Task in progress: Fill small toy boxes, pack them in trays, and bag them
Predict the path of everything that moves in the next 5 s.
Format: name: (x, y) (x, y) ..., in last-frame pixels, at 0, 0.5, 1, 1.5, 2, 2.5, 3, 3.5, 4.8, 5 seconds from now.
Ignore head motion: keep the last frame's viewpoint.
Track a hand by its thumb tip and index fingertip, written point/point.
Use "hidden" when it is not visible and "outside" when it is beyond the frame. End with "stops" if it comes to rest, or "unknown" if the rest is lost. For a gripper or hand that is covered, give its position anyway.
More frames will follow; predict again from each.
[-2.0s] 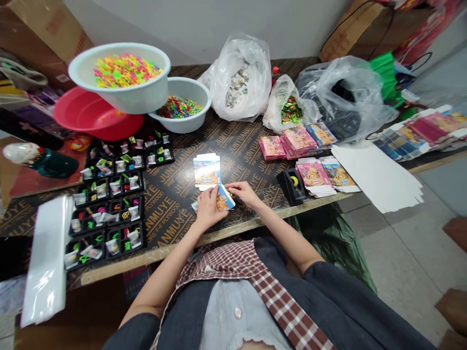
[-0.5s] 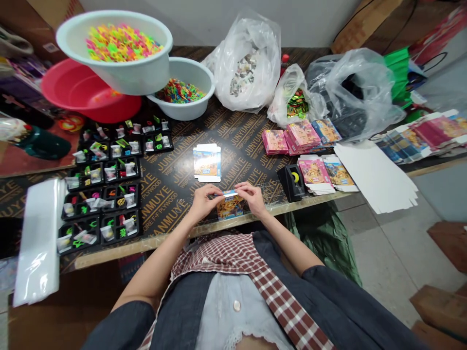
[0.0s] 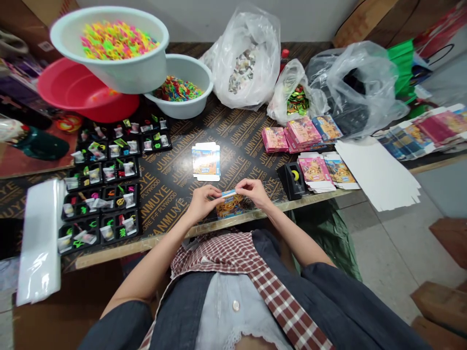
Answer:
blue printed toy box: (229, 203) (237, 187) (247, 188) (250, 185) (249, 188) (250, 190) (238, 183) (297, 116) (253, 141) (253, 141)
blue printed toy box: (207, 161) (207, 161) (207, 161) (207, 161) (207, 161) (207, 161) (207, 161) (206, 159) (218, 197) (219, 191)
left hand: (223, 196)/(221, 198) (234, 187)/(243, 179) (242, 188)/(258, 183) (248, 183)/(252, 182) (243, 186)/(252, 180) (250, 185)/(251, 186) (234, 180)/(219, 167) (211, 163)/(191, 145) (219, 195)/(226, 184) (221, 201)/(226, 185)
right hand: (234, 189)/(236, 191) (279, 187)/(280, 180) (302, 187)/(302, 190) (304, 195)/(303, 200) (264, 192)/(256, 189) (258, 181)/(247, 193) (242, 187)/(247, 172) (284, 129)/(302, 111) (218, 184)/(230, 178) (230, 188)/(234, 170)

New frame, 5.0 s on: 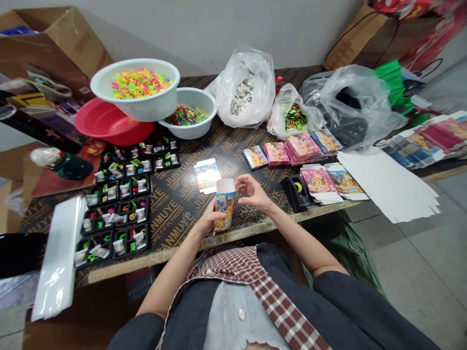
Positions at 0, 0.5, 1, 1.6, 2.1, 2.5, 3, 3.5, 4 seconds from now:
blue printed toy box: (225, 205) (235, 202) (232, 208) (233, 208) (238, 207) (246, 208) stops
left hand: (226, 215)/(231, 198) (225, 198)/(226, 198) (223, 207)/(225, 201) (229, 202)/(226, 199) (235, 207)/(234, 206) (236, 206)/(253, 199) (239, 205)/(253, 200) (242, 207)/(253, 200) (243, 210)/(251, 207)
right hand: (234, 201)/(237, 184) (236, 203)/(238, 201) (241, 200)/(237, 199) (241, 198)/(241, 197) (243, 204)/(240, 203) (313, 201)/(312, 198) (313, 205)/(314, 208) (307, 208)/(304, 210) (257, 209)/(248, 212)

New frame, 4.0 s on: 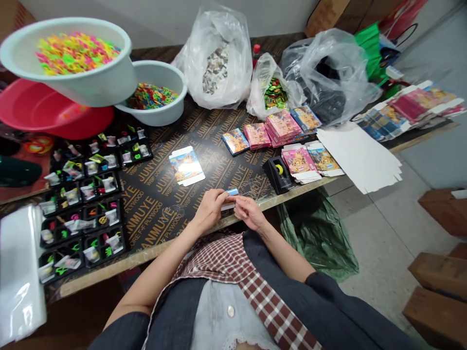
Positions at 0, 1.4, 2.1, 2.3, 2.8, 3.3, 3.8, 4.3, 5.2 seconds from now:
blue printed toy box: (228, 199) (173, 215) (159, 210) (175, 203) (198, 201) (209, 200) (215, 205) (215, 207) (218, 204)
black tray of small toys: (136, 155) (138, 162) (187, 182) (200, 190) (215, 189) hidden hidden hidden hidden
left hand: (222, 200)/(230, 196) (191, 227)/(185, 201) (171, 218)/(157, 194) (186, 214)/(172, 188) (208, 213)/(203, 185) (216, 209)/(216, 184) (204, 198)/(206, 197) (207, 202)/(205, 203) (214, 200)/(215, 201)
right hand: (234, 198)/(226, 201) (141, 170)/(132, 153) (194, 193)/(179, 167) (207, 202)/(192, 175) (217, 197)/(215, 174) (223, 180)/(216, 182) (218, 188)/(219, 182) (225, 189)/(221, 194) (227, 197)/(226, 195)

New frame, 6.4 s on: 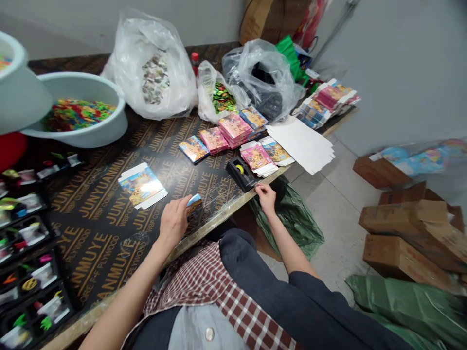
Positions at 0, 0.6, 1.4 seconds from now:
blue printed toy box: (191, 205) (193, 208) (201, 213)
left hand: (187, 207)/(194, 195) (185, 209)/(191, 204) (196, 218)/(198, 212)
right hand: (257, 186)/(257, 190) (194, 206)/(189, 209) (200, 203)/(200, 214)

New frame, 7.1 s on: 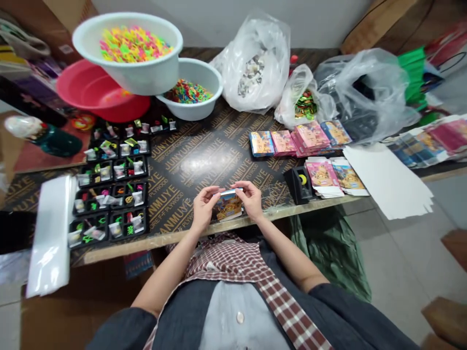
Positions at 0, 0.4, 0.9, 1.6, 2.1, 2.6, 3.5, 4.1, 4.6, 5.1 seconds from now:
blue printed toy box: (228, 204) (230, 208) (231, 211) (249, 197) (249, 196) (248, 198) (252, 199) (227, 202) (206, 200) (198, 203)
black tray of small toys: (128, 194) (128, 194) (128, 194) (128, 194) (128, 194) (128, 194) (128, 194) (128, 194) (135, 195) (139, 192)
left hand: (221, 193)/(220, 190) (226, 204)/(224, 204) (227, 210)/(227, 209) (244, 196)/(257, 190) (242, 190)/(251, 184) (241, 193)/(253, 188) (245, 200)/(252, 197) (217, 207)/(228, 207) (219, 206)/(223, 194) unknown
right hand: (235, 189)/(235, 187) (238, 200)/(240, 201) (238, 214)/(237, 210) (308, 194)/(309, 194) (319, 199)/(318, 202) (316, 202)/(314, 206) (261, 200)/(251, 202) (261, 182)/(258, 188) (139, 208)/(126, 188) (142, 205)/(125, 184)

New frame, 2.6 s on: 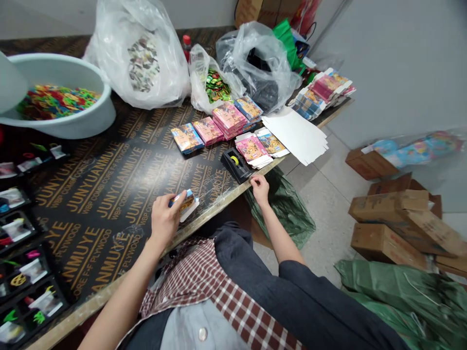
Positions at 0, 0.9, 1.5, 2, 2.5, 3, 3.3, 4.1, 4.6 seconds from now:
blue printed toy box: (185, 204) (186, 205) (161, 220) (143, 225) (134, 233) (123, 242) (136, 233) (148, 225) (157, 224)
black tray of small toys: (25, 270) (25, 270) (25, 270) (43, 264) (50, 256) (169, 180) (190, 191) (188, 194) (188, 208)
left hand: (176, 203)/(186, 192) (180, 208)/(188, 202) (151, 231)/(164, 225) (162, 225)/(161, 210) unknown
right hand: (252, 178)/(253, 182) (189, 204)/(186, 209) (184, 186)/(188, 191) (41, 285)/outside (47, 277)/outside (171, 193)/(153, 174) (193, 203)/(181, 181) (193, 208)/(178, 185) (190, 217)/(165, 200)

